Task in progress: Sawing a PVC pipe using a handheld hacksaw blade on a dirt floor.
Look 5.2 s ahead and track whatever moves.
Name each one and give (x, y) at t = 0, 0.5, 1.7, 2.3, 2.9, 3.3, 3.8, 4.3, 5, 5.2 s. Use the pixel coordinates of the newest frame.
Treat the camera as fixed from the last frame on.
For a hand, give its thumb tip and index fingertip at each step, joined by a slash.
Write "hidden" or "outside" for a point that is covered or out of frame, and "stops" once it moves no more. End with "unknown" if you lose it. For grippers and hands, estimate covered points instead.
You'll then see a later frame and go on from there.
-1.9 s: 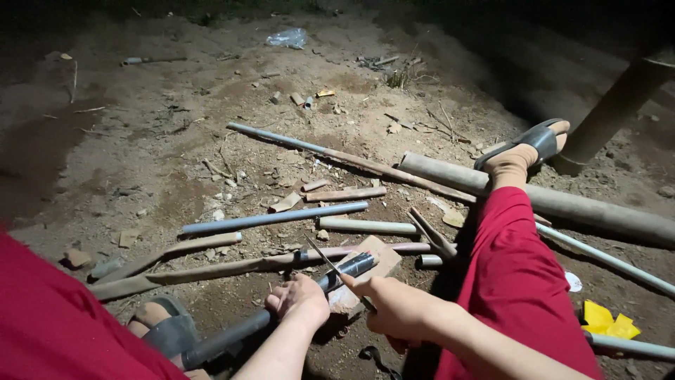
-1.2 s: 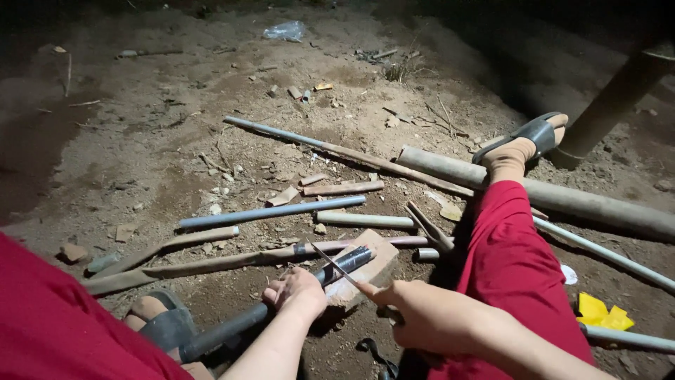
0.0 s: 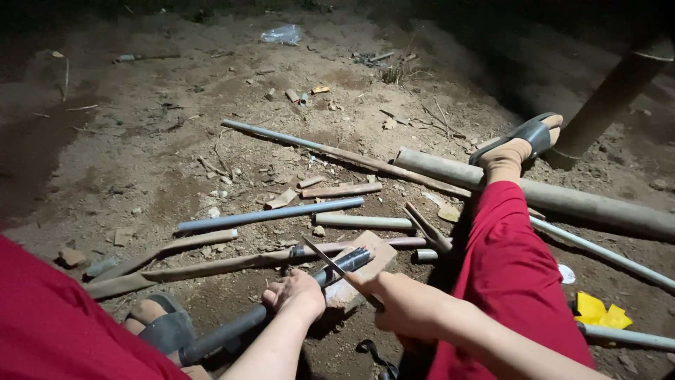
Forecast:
right hand: (388, 323)/(343, 277) (395, 328)/(349, 281) (381, 317)/(340, 273) (386, 322)/(342, 276) (393, 329)/(348, 285) (379, 314)/(336, 271) (380, 316)/(337, 276) (375, 314)/(335, 272) (392, 337)/(345, 286) (387, 331)/(343, 286)

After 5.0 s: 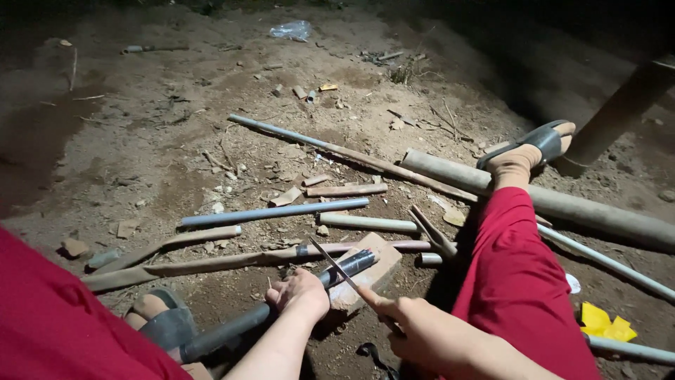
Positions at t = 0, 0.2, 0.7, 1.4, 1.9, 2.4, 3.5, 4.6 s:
right hand: (399, 340)/(353, 286) (394, 333)/(350, 286) (394, 327)/(354, 283) (403, 341)/(363, 286) (395, 332)/(402, 331) (403, 338)/(376, 284) (396, 330)/(367, 283) (380, 322)/(355, 277)

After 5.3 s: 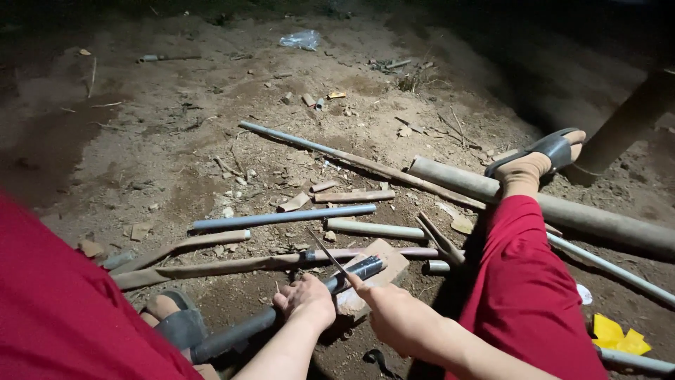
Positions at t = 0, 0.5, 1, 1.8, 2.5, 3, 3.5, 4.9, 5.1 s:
hacksaw blade: (335, 263) (337, 264) (337, 266) (351, 282) (348, 274) stops
right hand: (382, 312)/(354, 277) (387, 323)/(357, 284) (387, 327)/(357, 285) (392, 349)/(366, 297) (398, 336)/(370, 290) (408, 344)/(374, 297) (414, 352)/(377, 302) (405, 330)/(374, 303) (404, 333)/(372, 289)

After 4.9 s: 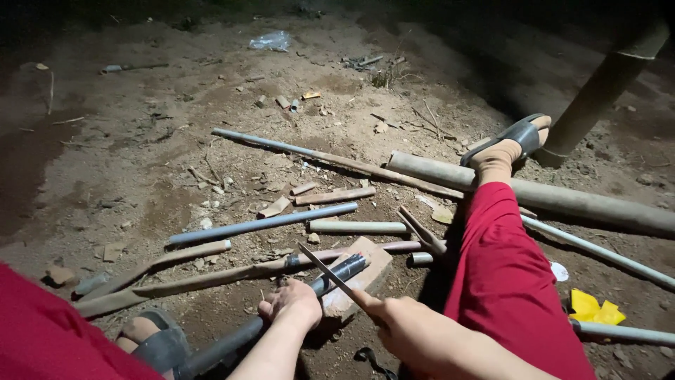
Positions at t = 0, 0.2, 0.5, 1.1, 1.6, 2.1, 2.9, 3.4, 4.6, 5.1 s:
hacksaw blade: (330, 274) (332, 276) (330, 275) (331, 280) (333, 282) (331, 282) (314, 267) (325, 279) stops
right hand: (388, 331)/(357, 306) (388, 334)/(353, 292) (389, 338)/(355, 289) (395, 353)/(359, 304) (396, 347)/(355, 300) (394, 352)/(357, 308) (366, 317)/(335, 287) (369, 333)/(343, 298) (385, 348)/(348, 300) (379, 332)/(348, 307)

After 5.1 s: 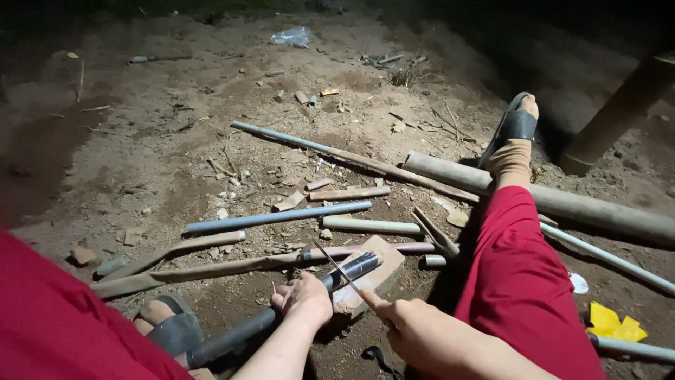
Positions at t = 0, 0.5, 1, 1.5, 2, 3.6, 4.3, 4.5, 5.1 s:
right hand: (394, 329)/(364, 302) (400, 334)/(366, 292) (400, 334)/(368, 291) (401, 340)/(369, 289) (401, 341)/(368, 288) (403, 343)/(371, 287) (403, 330)/(369, 284) (409, 341)/(371, 288) (398, 330)/(368, 281)

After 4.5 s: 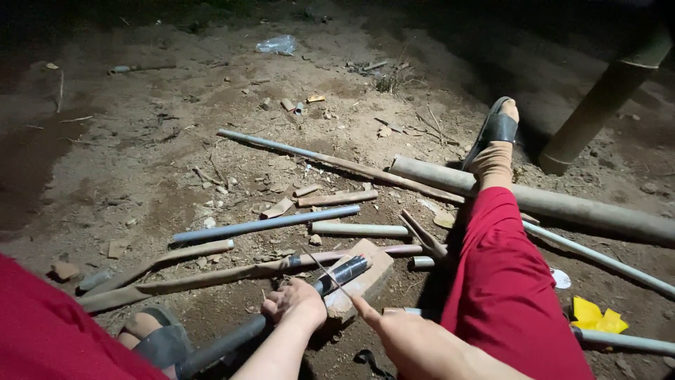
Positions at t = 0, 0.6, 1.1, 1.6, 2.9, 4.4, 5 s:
hacksaw blade: (330, 277) (326, 268) (325, 265) (325, 267) (344, 228) (336, 289) (334, 294)
left hand: (307, 297)/(293, 296) (306, 297)/(298, 297) (306, 301)/(298, 298) (305, 301)/(297, 297) (304, 313)/(293, 300) (293, 317)/(290, 304) (292, 321)/(288, 301)
right hand: (394, 344)/(355, 292) (383, 333)/(352, 286) (378, 323)/(351, 282) (381, 330)/(349, 285) (370, 320)/(377, 256) (379, 356)/(367, 313) (395, 346)/(369, 320)

